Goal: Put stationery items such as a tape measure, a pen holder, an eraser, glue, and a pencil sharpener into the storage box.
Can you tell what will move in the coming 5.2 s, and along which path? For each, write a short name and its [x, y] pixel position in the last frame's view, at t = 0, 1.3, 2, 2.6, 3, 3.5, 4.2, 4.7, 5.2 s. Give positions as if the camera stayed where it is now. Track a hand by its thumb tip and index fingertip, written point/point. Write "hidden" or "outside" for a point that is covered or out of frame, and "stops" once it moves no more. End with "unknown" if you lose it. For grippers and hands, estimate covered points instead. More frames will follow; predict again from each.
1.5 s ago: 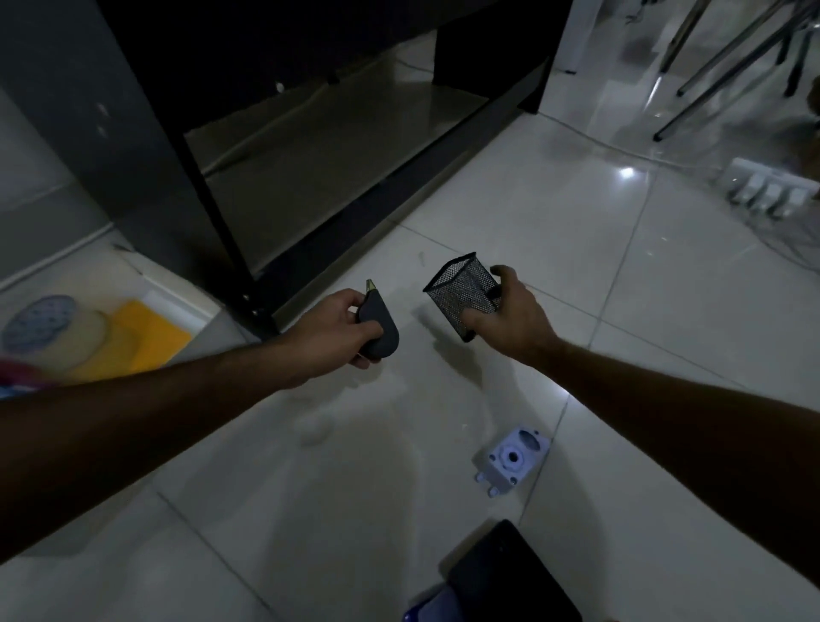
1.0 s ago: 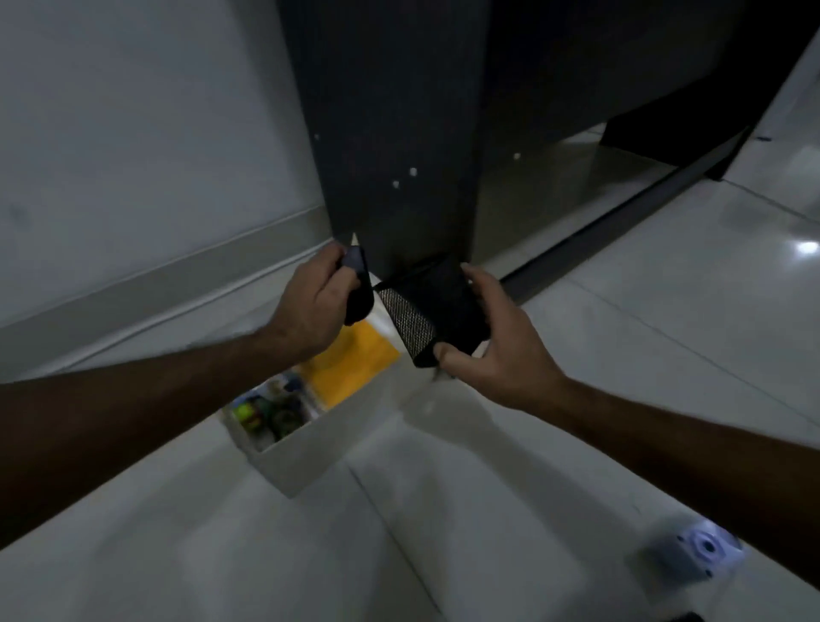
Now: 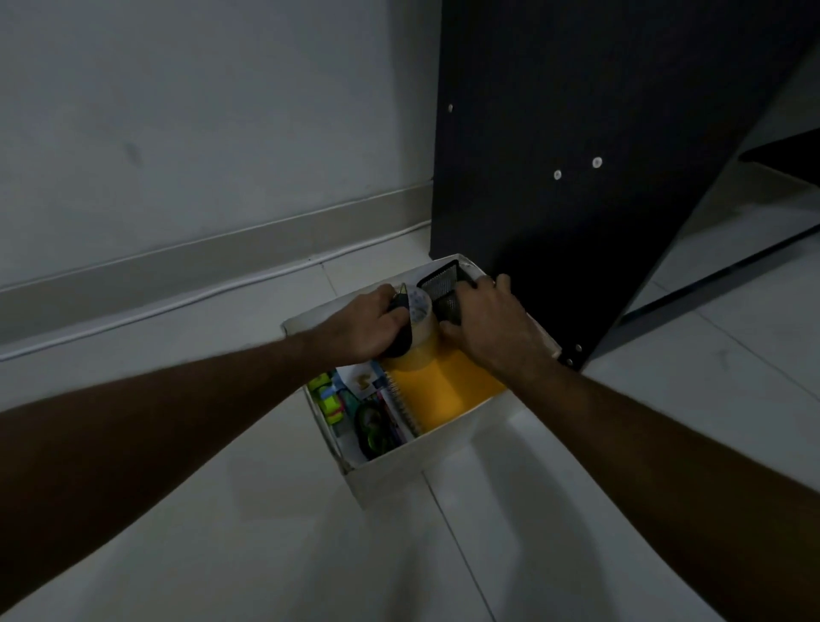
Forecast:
black tape measure: [397, 328] [420, 407] [368, 432] [367, 436] stops
blue whiteboard eraser: outside outside outside outside outside outside outside [523, 519] [379, 333]
red and black whiteboard eraser: outside outside outside outside outside outside outside [641, 531] [474, 327]
left hand: [405, 304]/[399, 311] [386, 426]/[374, 415] [331, 401]/[348, 410] [348, 400]/[348, 410] [466, 438]/[474, 437] outside outside [528, 474]/[521, 473] [393, 286]/[379, 299]
right hand: [443, 321]/[461, 291] [427, 380]/[426, 364] [381, 405]/[371, 395] [366, 418]/[373, 402] [495, 418]/[498, 418] outside outside [649, 502]/[631, 479] [459, 283]/[462, 294]

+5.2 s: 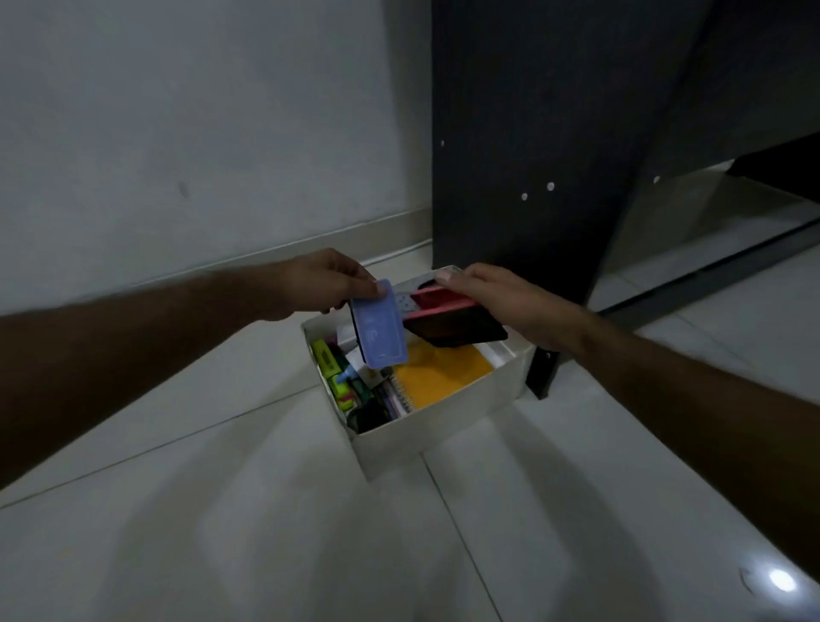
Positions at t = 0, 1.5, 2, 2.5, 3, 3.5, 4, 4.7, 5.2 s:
blue whiteboard eraser: [378, 326] [386, 353] [423, 364] [400, 369] [406, 367] stops
red and black whiteboard eraser: [451, 317] [414, 392] stops
light blue pencil sharpener: outside outside outside outside outside outside outside [721, 607] [471, 306]
red and white glue tube: outside outside outside outside outside outside outside outside [552, 321]
left hand: [388, 287]/[379, 298] [393, 317]/[382, 322] [389, 373]/[404, 344] [373, 389]/[380, 358] [481, 377]/[478, 360] [774, 573]/[757, 545] outside outside/[727, 566] [468, 279]/[463, 289]
right hand: [439, 283]/[444, 293] [414, 357]/[408, 340] [415, 355]/[403, 335] [403, 356]/[385, 342] [548, 370]/[535, 367] outside/[790, 615] outside outside [574, 340]/[573, 322]

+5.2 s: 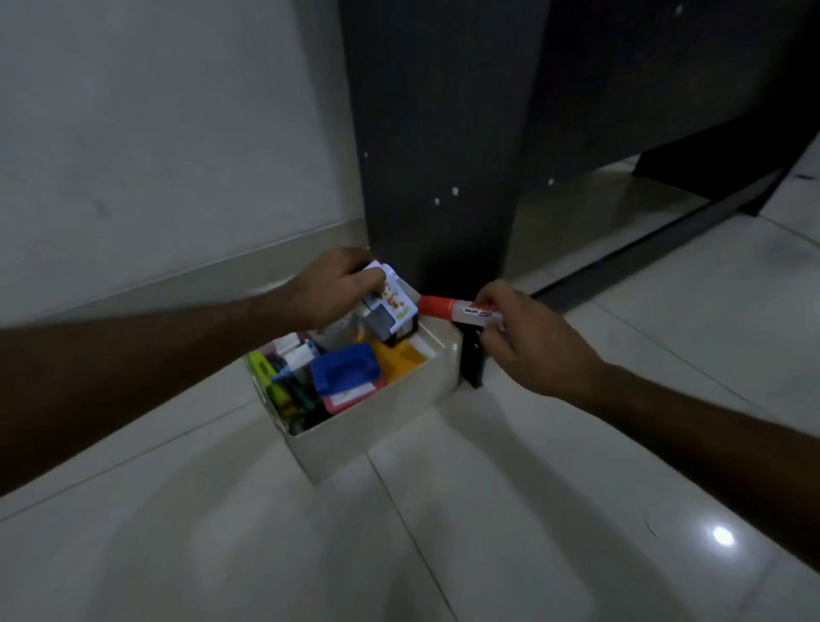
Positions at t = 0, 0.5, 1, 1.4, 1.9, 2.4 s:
light blue pencil sharpener: [387, 303] [373, 315] [386, 331] [383, 328] [372, 330] [375, 334]
red and white glue tube: [461, 310] [422, 332] [419, 323] [397, 363] [381, 399] [369, 407]
left hand: [381, 277]/[383, 288] [393, 321]/[389, 298] [409, 348]/[396, 332] [405, 341]/[390, 327] [387, 357]/[391, 325] [386, 355]/[388, 326]
right hand: [481, 326]/[480, 310] [416, 336]/[430, 320] [410, 327]/[419, 307] [400, 325]/[403, 329] [396, 381]/[393, 371] [396, 338]/[391, 325]

